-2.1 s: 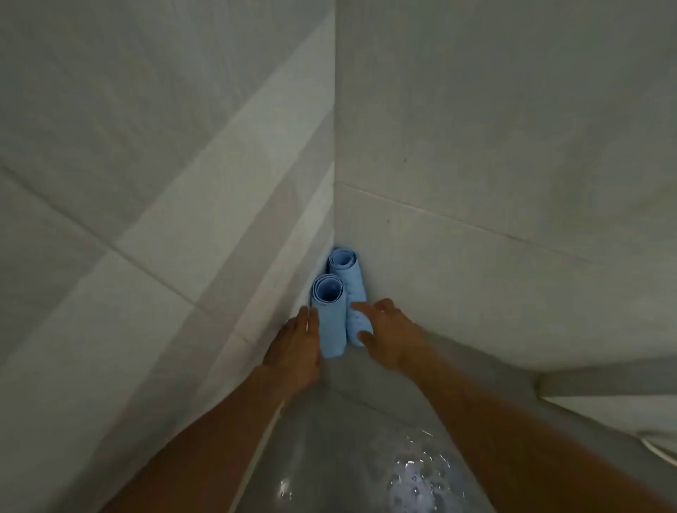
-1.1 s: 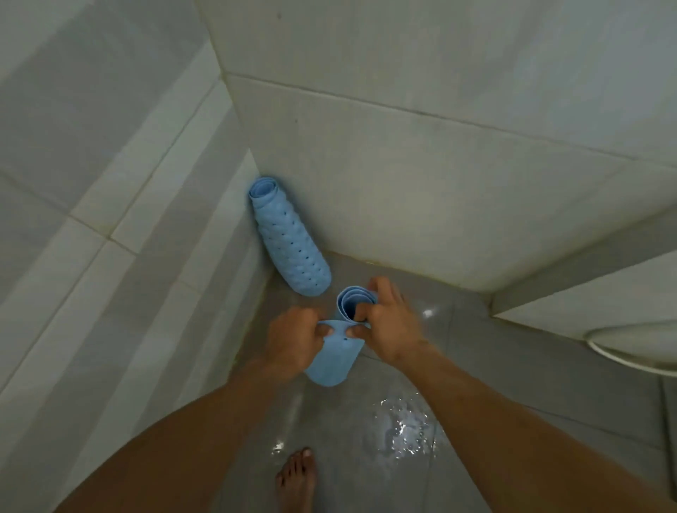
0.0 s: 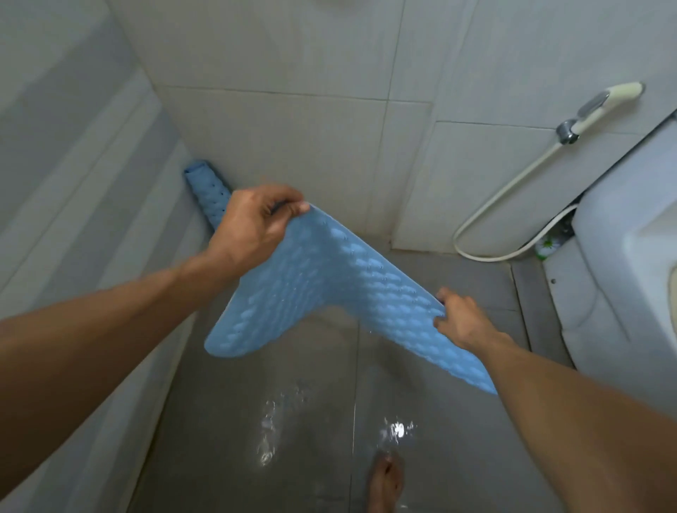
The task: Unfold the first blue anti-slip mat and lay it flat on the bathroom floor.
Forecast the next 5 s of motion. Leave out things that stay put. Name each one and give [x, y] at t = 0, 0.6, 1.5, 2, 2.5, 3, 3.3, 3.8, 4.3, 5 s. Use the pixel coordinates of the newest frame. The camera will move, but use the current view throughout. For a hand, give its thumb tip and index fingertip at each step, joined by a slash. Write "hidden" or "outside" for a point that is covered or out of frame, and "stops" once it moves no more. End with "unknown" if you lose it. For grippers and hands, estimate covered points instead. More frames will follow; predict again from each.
blue anti-slip mat: [333, 280] [328, 417] [362, 379] [358, 374] [359, 342] [365, 336] [368, 335] [360, 330] stops
left hand: [303, 201]/[302, 207] [262, 339]/[265, 346] [290, 317]/[290, 310] [326, 356]/[314, 338] [327, 323]/[317, 307] [329, 315]/[320, 300] [328, 314]/[318, 299] [323, 311]/[316, 298] [319, 299]/[311, 286] [321, 299]/[310, 284]
right hand: [435, 319]/[437, 311] [437, 397]/[453, 391] [412, 326]/[425, 321] [395, 362]/[402, 344] [393, 327]/[400, 311] [395, 319]/[401, 303] [395, 318]/[400, 303] [359, 312]/[368, 301] [335, 301]/[343, 291] [334, 299]/[345, 291]

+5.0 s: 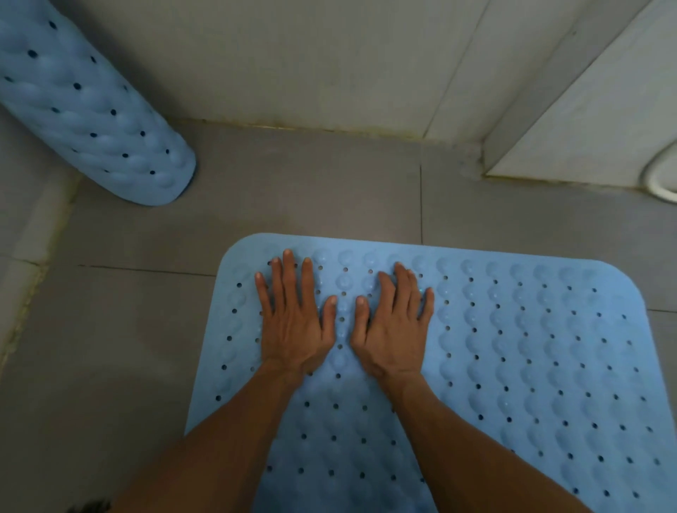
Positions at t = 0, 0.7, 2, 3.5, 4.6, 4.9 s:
left hand: [331, 299]/[302, 261] [328, 300]/[300, 262] [539, 316]/[512, 276] [398, 369]/[362, 327] [403, 357]/[372, 313] [404, 360]/[375, 315]
right hand: [364, 298]/[386, 276] [361, 300]/[391, 265] [579, 324]/[593, 288] [442, 376]/[455, 339] [432, 366]/[458, 329] [433, 367]/[458, 329]

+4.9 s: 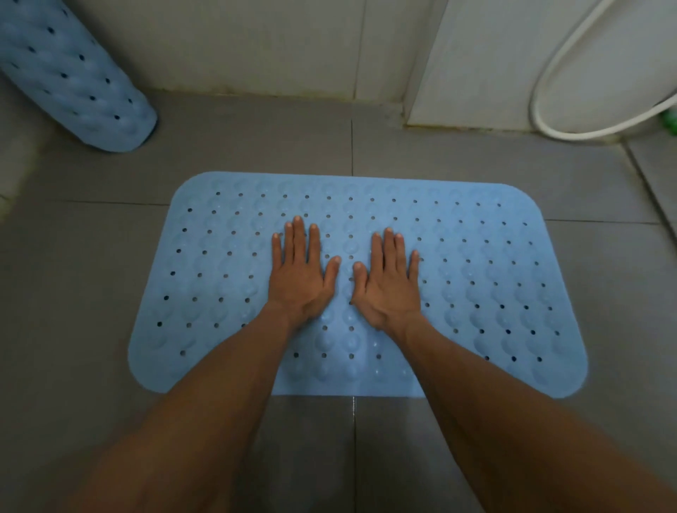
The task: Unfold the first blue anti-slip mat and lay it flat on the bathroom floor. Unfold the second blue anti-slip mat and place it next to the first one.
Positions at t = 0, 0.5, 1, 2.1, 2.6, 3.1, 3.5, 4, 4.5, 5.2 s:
blue anti-slip mat: [69, 72] [69, 72] [69, 72] [89, 69] [124, 72] [117, 43] [156, 52] outside hidden outside
left hand: [335, 259]/[309, 226] [367, 279]/[289, 225] unknown
right hand: [360, 263]/[382, 234] [528, 260]/[514, 210] unknown

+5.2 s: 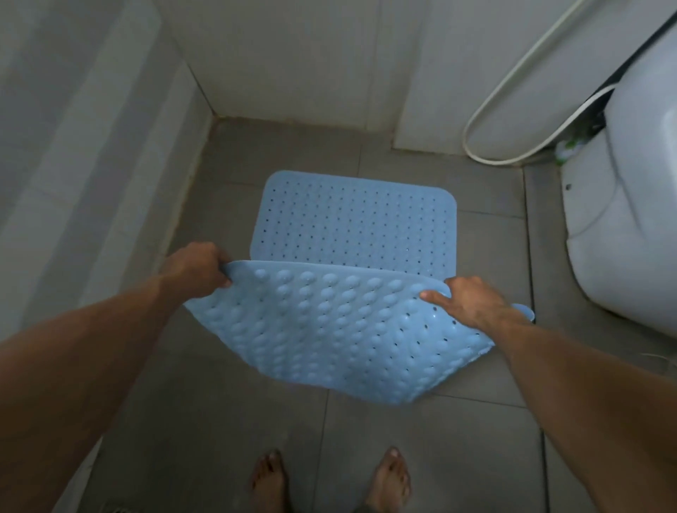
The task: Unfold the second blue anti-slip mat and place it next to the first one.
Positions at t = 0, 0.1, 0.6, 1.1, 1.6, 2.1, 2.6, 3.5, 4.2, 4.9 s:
blue anti-slip mat: [344, 328] [346, 337] [346, 334] [343, 331] [337, 346] [339, 342] [339, 342] [345, 344] stops
left hand: [230, 285]/[229, 273] [244, 291]/[242, 278] [276, 268]/[280, 264] [306, 291]/[304, 270] [298, 311]/[296, 290] [298, 305]/[298, 285] [298, 304]/[297, 284] [278, 309]/[268, 290] [290, 292]/[280, 273] [292, 291]/[281, 272]
right hand: [421, 291]/[449, 302] [413, 301]/[443, 310] [396, 276]/[418, 279] [392, 296]/[408, 280] [387, 312]/[403, 297] [389, 309]/[405, 293] [388, 308]/[403, 293] [320, 308]/[331, 290] [309, 291]/[322, 277] [309, 290]/[324, 277]

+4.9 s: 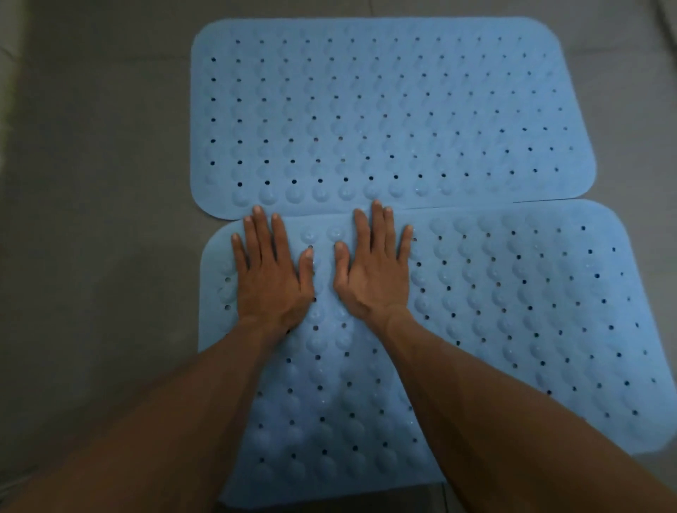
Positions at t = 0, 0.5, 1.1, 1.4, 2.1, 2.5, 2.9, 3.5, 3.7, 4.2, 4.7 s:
left hand: [306, 253]/[272, 220] [331, 256]/[300, 222] [510, 244]/[478, 209] [509, 245]/[480, 208] [509, 241]/[476, 208] [468, 291]/[434, 252] [405, 332]/[371, 297] [405, 325]/[368, 289] [406, 327]/[368, 292] [407, 330]/[370, 294] [647, 460]/[436, 327]
right hand: [343, 244]/[364, 211] [385, 245]/[388, 213] [541, 242]/[541, 208] [554, 234]/[562, 205] [547, 233]/[555, 203] [548, 247]/[558, 218] [447, 331]/[454, 292] [440, 322]/[459, 284] [440, 323]/[458, 285] [444, 329]/[459, 286] [638, 346]/[605, 282]

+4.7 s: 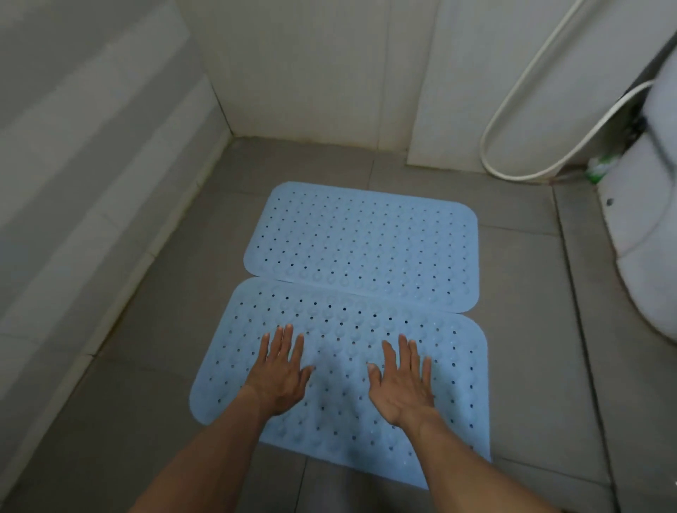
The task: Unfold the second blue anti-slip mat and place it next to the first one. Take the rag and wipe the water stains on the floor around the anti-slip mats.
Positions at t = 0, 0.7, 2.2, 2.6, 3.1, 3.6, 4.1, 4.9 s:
left hand: [309, 362]/[298, 330] [303, 54]/[230, 31] unknown
right hand: [374, 361]/[388, 337] outside/[601, 61] unknown

